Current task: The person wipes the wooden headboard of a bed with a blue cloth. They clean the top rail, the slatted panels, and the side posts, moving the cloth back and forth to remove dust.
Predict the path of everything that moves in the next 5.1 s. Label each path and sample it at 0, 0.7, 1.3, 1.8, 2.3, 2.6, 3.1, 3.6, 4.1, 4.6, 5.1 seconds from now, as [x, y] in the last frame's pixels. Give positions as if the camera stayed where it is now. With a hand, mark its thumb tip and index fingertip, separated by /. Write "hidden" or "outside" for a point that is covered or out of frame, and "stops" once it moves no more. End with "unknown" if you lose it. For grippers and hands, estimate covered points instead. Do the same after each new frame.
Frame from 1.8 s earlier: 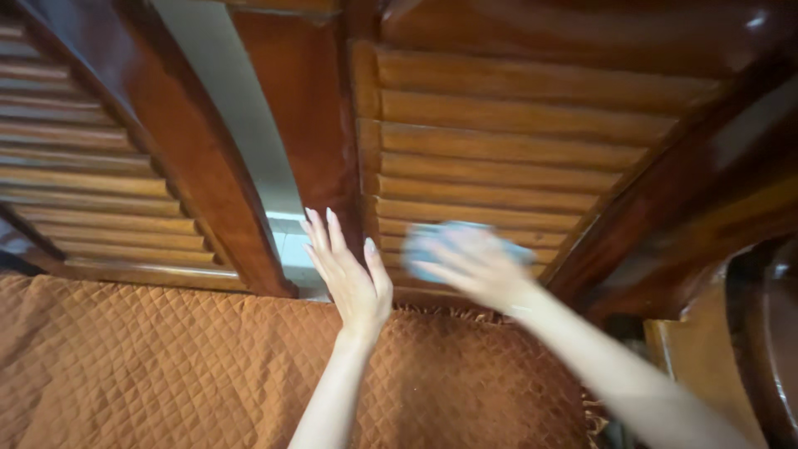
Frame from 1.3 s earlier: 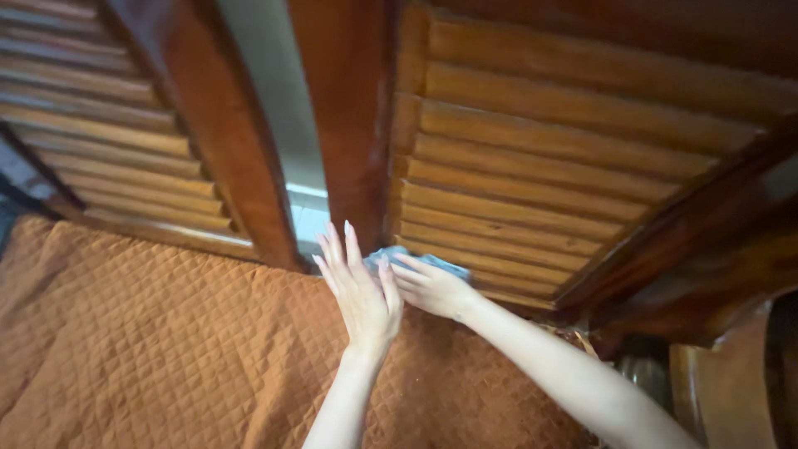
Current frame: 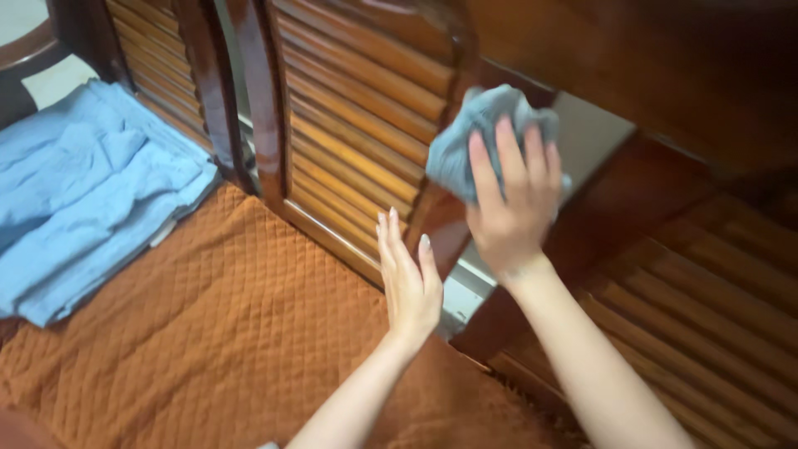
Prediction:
small blue-grey cleaning cloth: [493, 143] [461, 17] outside outside outside outside outside outside outside outside outside
left hand: [427, 242]/[391, 211] [394, 64]/outside outside outside outside outside outside outside outside outside outside
right hand: [478, 183]/[474, 142] [444, 31]/outside outside outside outside outside outside outside outside outside outside

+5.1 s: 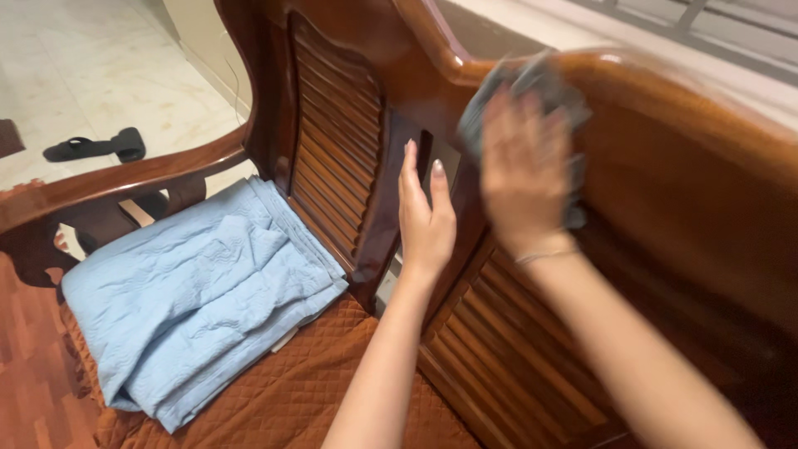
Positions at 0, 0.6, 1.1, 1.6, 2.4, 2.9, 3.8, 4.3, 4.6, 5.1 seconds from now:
small blue-grey cleaning cloth: [524, 125] [485, 199] [477, 220] [443, 332] [435, 320] [435, 337] [439, 334] [441, 333] [454, 356] [458, 353]
left hand: [435, 170]/[409, 144] [427, 219]/[410, 205] [388, 258]/[372, 238] [391, 289]/[369, 262] [409, 327]/[394, 297] [412, 324]/[395, 295] [411, 327]/[401, 298] [418, 329]/[410, 302] [423, 334]/[412, 304] [420, 323]/[404, 298]
right hand: [503, 146]/[500, 110] [467, 208]/[466, 183] [474, 241]/[467, 215] [433, 348]/[422, 322] [415, 338]/[409, 309] [421, 354]/[421, 325] [421, 344]/[423, 316] [422, 341]/[424, 311] [434, 368]/[435, 338] [444, 360]/[448, 335]

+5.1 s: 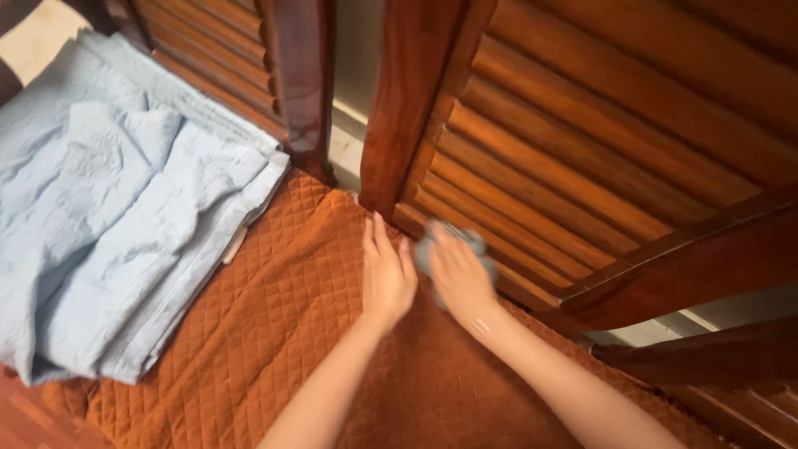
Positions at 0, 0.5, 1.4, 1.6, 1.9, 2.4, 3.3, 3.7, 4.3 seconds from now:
small blue-grey cleaning cloth: [455, 256] [479, 259] [560, 304] [565, 303] [590, 304] [665, 244] outside outside outside
left hand: [403, 240]/[373, 212] [436, 253]/[426, 252] [513, 272]/[497, 266] [510, 272]/[493, 266] [545, 275]/[538, 258] [624, 255]/[624, 224] outside outside outside
right hand: [441, 268]/[438, 239] [467, 276]/[460, 248] [529, 305]/[541, 275] [532, 298]/[542, 279] [616, 308]/[616, 281] [614, 260]/[651, 223] outside outside outside

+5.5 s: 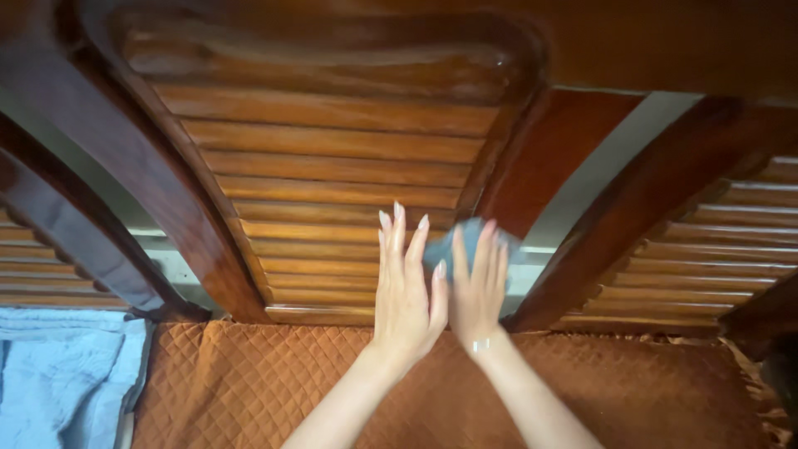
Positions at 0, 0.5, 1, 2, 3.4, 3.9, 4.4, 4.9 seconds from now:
small blue-grey cleaning cloth: [469, 249] [465, 274] [430, 263] [445, 314] [477, 311] [387, 292] [355, 253] [487, 262]
left hand: [441, 268]/[422, 222] [427, 289]/[408, 245] [406, 303]/[367, 264] [363, 336]/[323, 305] [343, 325]/[299, 300] [348, 318]/[305, 294] [370, 296]/[321, 272] [392, 293]/[343, 265]
right hand: [449, 268]/[461, 233] [447, 286]/[455, 256] [416, 296]/[422, 253] [445, 331]/[409, 319] [476, 320]/[438, 324] [388, 304]/[354, 298] [352, 273]/[321, 255] [481, 266]/[443, 255]

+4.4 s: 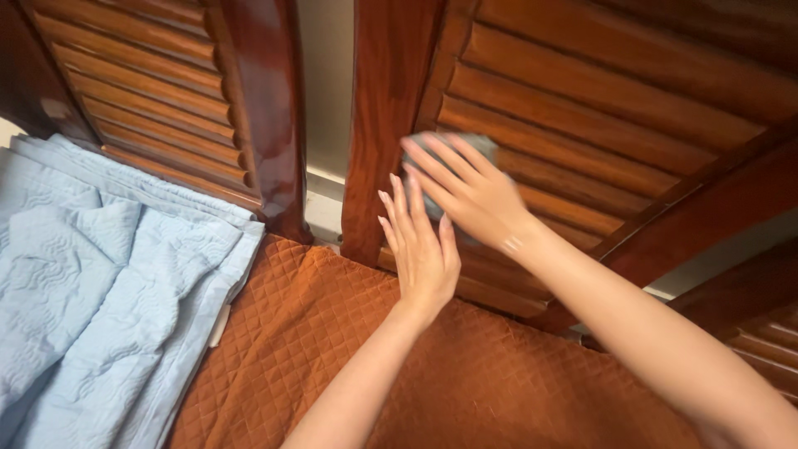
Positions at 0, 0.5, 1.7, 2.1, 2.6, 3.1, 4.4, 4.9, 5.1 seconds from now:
small blue-grey cleaning cloth: [449, 168] [586, 212] [639, 149] [482, 105] [548, 210] [443, 201] [458, 297] [421, 275] [517, 319]
left hand: [448, 217]/[409, 178] [479, 216]/[440, 173] [495, 184]/[446, 136] [493, 183]/[447, 138] [433, 204]/[392, 172] [395, 210]/[353, 182] [359, 275]/[341, 252] [363, 276]/[330, 258] [384, 281]/[340, 272]
right hand: [437, 188]/[415, 160] [576, 217]/[541, 192] [608, 173]/[614, 129] [464, 136]/[438, 101] [537, 216]/[517, 187] [426, 208]/[436, 173] [448, 316]/[423, 297] [400, 295]/[378, 276] [491, 333]/[464, 313]

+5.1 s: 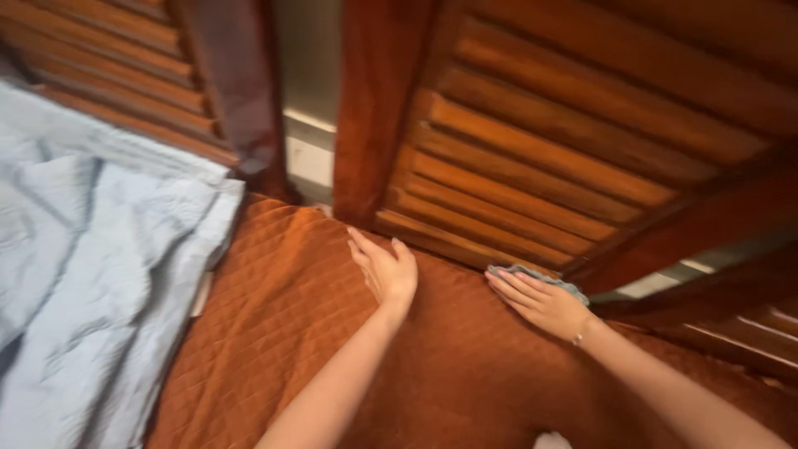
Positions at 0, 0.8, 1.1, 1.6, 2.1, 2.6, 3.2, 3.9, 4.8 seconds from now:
small blue-grey cleaning cloth: [544, 283] [668, 206] [701, 192] outside outside outside outside outside hidden
left hand: [397, 239]/[347, 228] [498, 250]/[482, 239] [596, 239]/[580, 212] outside outside outside outside outside outside
right hand: [513, 296]/[486, 275] [630, 208]/[639, 177] [667, 201]/[701, 155] outside outside outside outside outside unknown

